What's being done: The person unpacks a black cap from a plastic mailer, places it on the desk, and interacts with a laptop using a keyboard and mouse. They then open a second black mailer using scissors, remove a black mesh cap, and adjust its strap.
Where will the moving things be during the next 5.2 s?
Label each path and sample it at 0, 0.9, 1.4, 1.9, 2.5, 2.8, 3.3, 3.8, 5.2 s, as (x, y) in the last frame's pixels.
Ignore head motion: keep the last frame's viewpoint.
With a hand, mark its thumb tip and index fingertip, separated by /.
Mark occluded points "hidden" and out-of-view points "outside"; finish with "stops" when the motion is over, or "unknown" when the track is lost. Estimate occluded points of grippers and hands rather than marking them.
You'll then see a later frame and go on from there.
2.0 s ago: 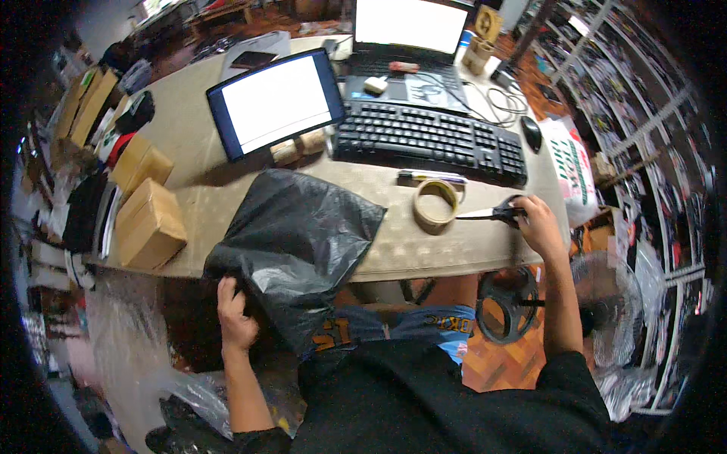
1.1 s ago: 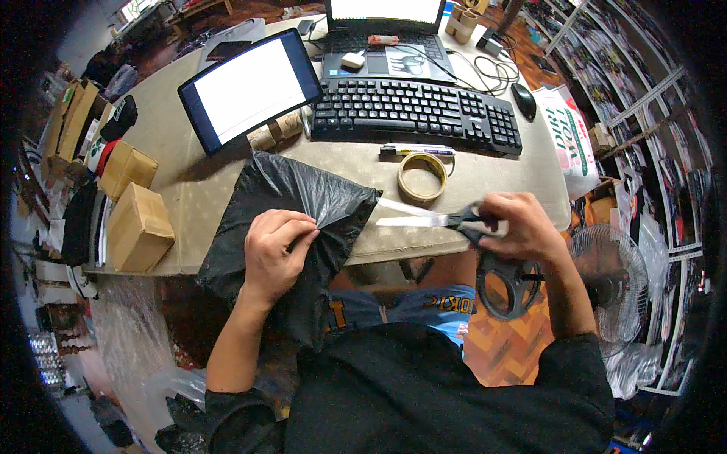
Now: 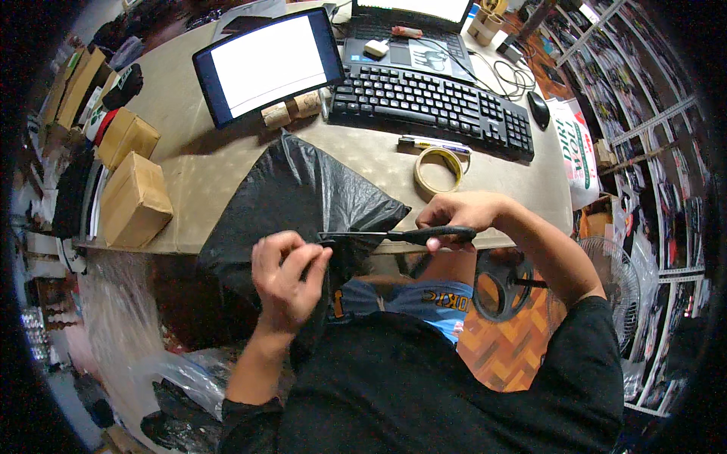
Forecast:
black plastic mailer: (301, 216) (288, 233) (278, 226) (297, 231) (298, 226) (295, 231) (296, 229) (303, 222) (281, 191)
black-handled scissors: (398, 236) (303, 227) (334, 197) (320, 251) (350, 217) (375, 227) (372, 277) (516, 204) (517, 204)
white garment in clear plastic: hidden hidden hidden hidden (262, 217) (262, 217) (274, 242) (287, 260) (128, 166)
left hand: (326, 254)/(319, 251) (382, 273)/(385, 248) (352, 276)/(350, 248) (248, 205)/(248, 193) (263, 229)/(254, 215) (265, 253)/(262, 249) (223, 238)/(222, 234) (275, 235)/(268, 210) (74, 254)/(65, 235)
right hand: (427, 253)/(441, 247) (327, 238)/(348, 219) (344, 217)/(363, 208) (339, 267)/(333, 296) (356, 237)/(347, 255) (420, 237)/(401, 203) (384, 270)/(380, 251) (532, 227)/(537, 213) (381, 114)/(385, 113)

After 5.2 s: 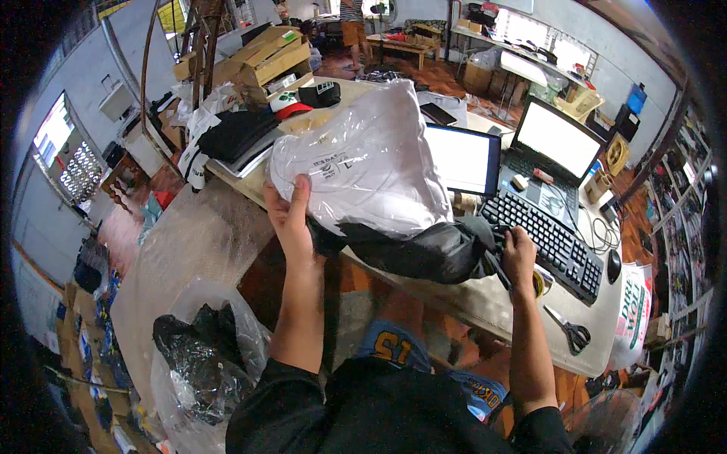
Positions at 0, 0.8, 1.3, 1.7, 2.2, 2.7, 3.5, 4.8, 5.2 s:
black plastic mailer: (420, 250) (406, 248) (400, 251) (193, 351) hidden hidden hidden hidden hidden
white garment in clear plastic: (361, 165) (354, 165) (310, 164) stops
left hand: (300, 177)/(285, 159) (296, 157)/(309, 156) (405, 315)/(376, 245) (217, 366)/(206, 356) (202, 288)/(194, 278) (336, 381)/(330, 374) (332, 376)/(329, 373) (335, 373)/(336, 370) (348, 379)/(339, 378)
right hand: (508, 230)/(510, 231) (436, 268)/(429, 258) (406, 277)/(403, 258) (479, 280)/(465, 245) (651, 389)/(671, 352) (610, 380)/(614, 370) outside outside/(422, 448) outside/(424, 447)

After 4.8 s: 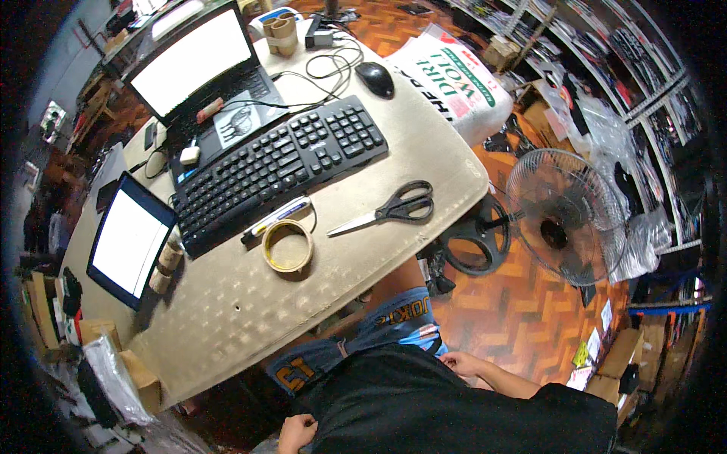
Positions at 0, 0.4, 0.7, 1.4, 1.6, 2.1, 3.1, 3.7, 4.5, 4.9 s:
left hand: (312, 425)/(311, 419) (320, 422)/(317, 425) (313, 422)/(310, 424) (302, 408)/(299, 410) (297, 409)/(294, 411) (287, 410)/(285, 411) (308, 426)/(306, 425) (313, 437)/(302, 439) (314, 432)/(307, 436) (308, 432)/(300, 438)
right hand: (442, 372)/(434, 366) (445, 373)/(434, 364) (436, 367)/(434, 361) (437, 386)/(435, 377) (434, 384)/(433, 374) (440, 389)/(433, 379) (440, 380)/(438, 375) (451, 378)/(449, 369) (341, 370)/(360, 367) (302, 352)/(321, 366)

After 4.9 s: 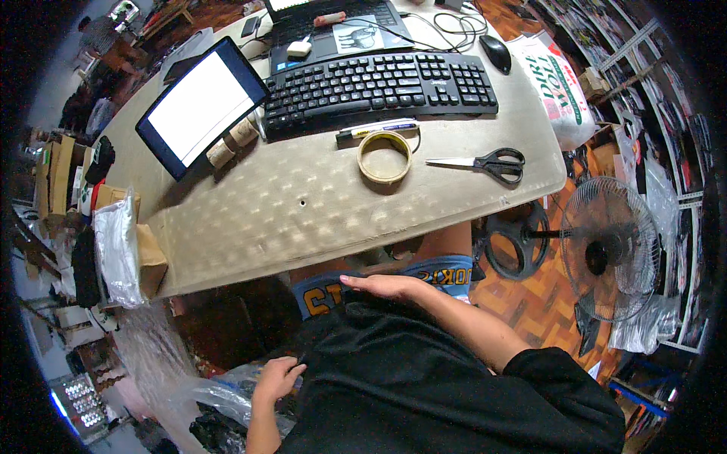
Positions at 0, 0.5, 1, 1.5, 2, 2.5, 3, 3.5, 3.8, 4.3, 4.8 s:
black mesh pouch with buckle strap: (324, 329) (274, 359) (210, 194) (246, 182) (232, 210) (190, 265) (189, 264) (187, 253) (181, 257) (175, 262) (176, 261)
left hand: (304, 368)/(291, 372) (251, 396)/(237, 390) (170, 187)/(165, 198) (225, 160)/(217, 164) (279, 282)/(270, 278) (213, 313)/(223, 314) (275, 336)/(280, 298) (281, 311)/(277, 307) (276, 309)/(269, 301) (290, 318)/(277, 304) (292, 316)/(281, 308)
right hand: (340, 278)/(348, 302) (335, 352)/(320, 312) (291, 207)/(287, 207) (317, 178)/(321, 178) (316, 229)/(318, 217) (290, 360)/(286, 346) (315, 315)/(299, 304) (308, 299)/(313, 293) (299, 291)/(308, 301) (290, 287)/(305, 305) (291, 294)/(308, 310)

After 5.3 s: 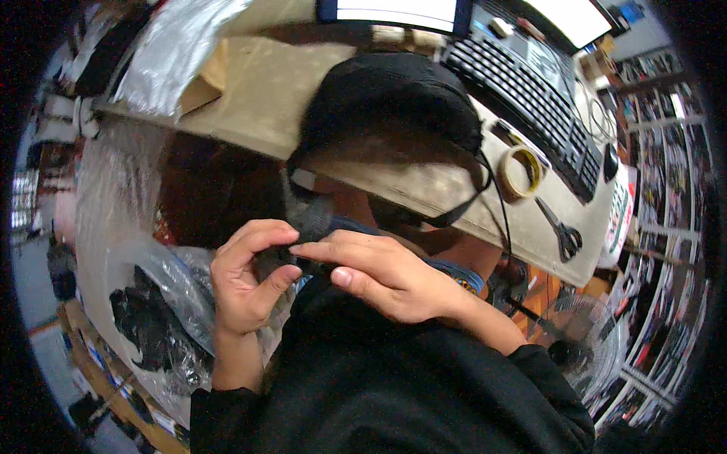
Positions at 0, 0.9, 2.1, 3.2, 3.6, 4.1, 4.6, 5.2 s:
black mesh pouch with buckle strap: (392, 100) (117, 155) (255, 110) (304, 97) (314, 94) (331, 94) (336, 91) (348, 87)
left hand: (306, 270)/(289, 233) (281, 320)/(244, 270) (255, 250)/(236, 242) (255, 233)/(249, 220) (236, 214)/(228, 201) (258, 215)/(244, 191) (265, 217)/(259, 190) (261, 206)/(255, 182)
right hand: (330, 279)/(313, 260) (278, 284)/(267, 274) (276, 242)/(290, 227) (267, 241)/(262, 226) (270, 226)/(266, 218) (274, 204)/(274, 208) (276, 201)/(273, 196) (280, 187)/(263, 172)

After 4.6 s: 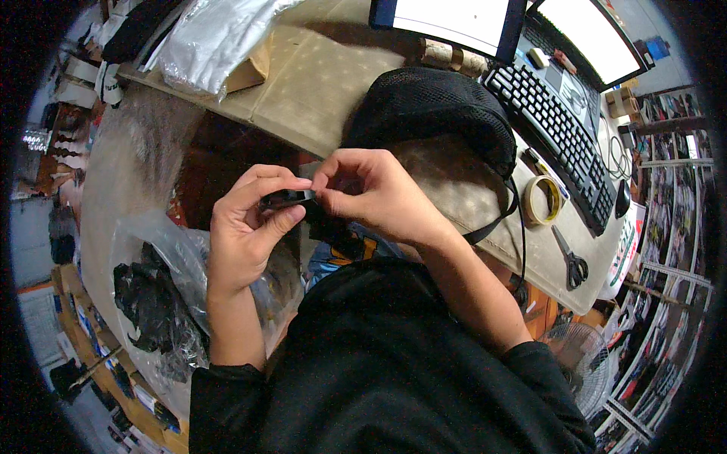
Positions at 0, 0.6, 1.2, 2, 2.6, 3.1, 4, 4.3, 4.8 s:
black mesh pouch with buckle strap: (434, 110) (438, 109) (431, 109) (435, 107) (443, 108) (462, 111) (469, 110) stops
left hand: (305, 213)/(304, 186) (302, 202)/(298, 177) (323, 215)/(296, 171) (318, 205)/(304, 174) (280, 151)/(302, 155) (282, 173)/(311, 122) (312, 141)/(308, 124) (299, 142)/(291, 135) (290, 141)/(280, 140)
right hand: (318, 199)/(313, 193) (323, 186)/(308, 168) (332, 195)/(335, 174) (343, 176)/(351, 169) (339, 146)/(327, 103) (363, 95)/(351, 76) (381, 98)/(368, 84) (382, 101)/(376, 90) (385, 99)/(381, 83)

